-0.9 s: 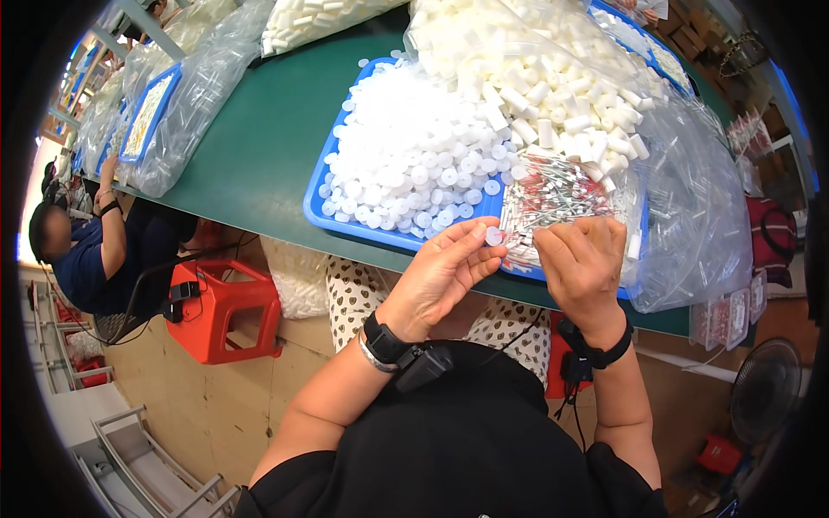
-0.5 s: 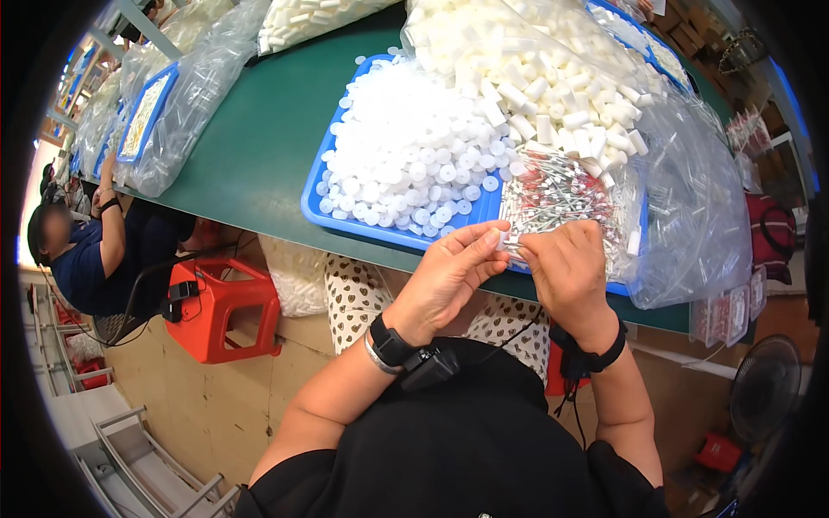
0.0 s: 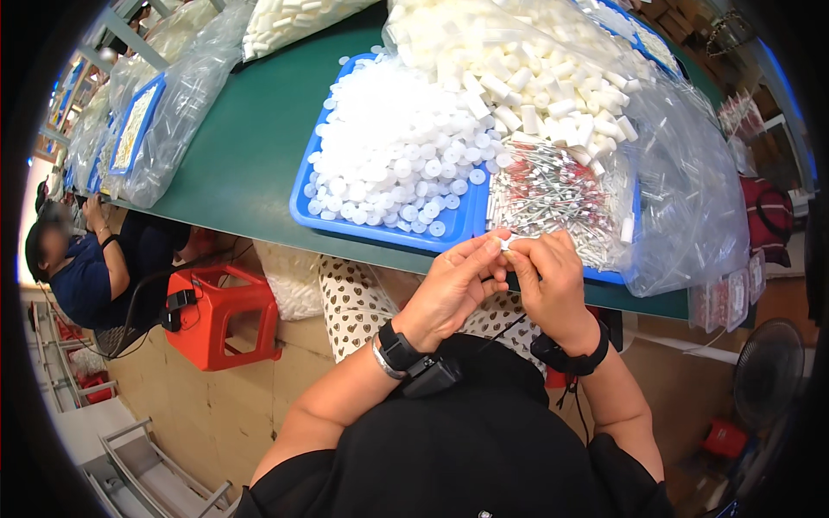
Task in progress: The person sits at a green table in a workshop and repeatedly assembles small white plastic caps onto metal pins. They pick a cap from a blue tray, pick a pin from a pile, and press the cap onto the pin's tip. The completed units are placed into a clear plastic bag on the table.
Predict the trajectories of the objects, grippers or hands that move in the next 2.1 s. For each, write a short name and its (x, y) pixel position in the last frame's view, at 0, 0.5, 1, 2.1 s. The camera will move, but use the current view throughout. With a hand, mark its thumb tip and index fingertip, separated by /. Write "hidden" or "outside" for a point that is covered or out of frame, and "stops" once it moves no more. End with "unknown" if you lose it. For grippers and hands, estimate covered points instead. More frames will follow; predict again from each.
thin metal pin: (510, 243) (513, 271) (516, 260) (515, 260)
small white plastic sleeve: hidden hidden (555, 261) (519, 262)
right hand: (516, 251)/(518, 253) (577, 243)/(583, 241) (568, 265)/(574, 260) (528, 262)/(523, 273)

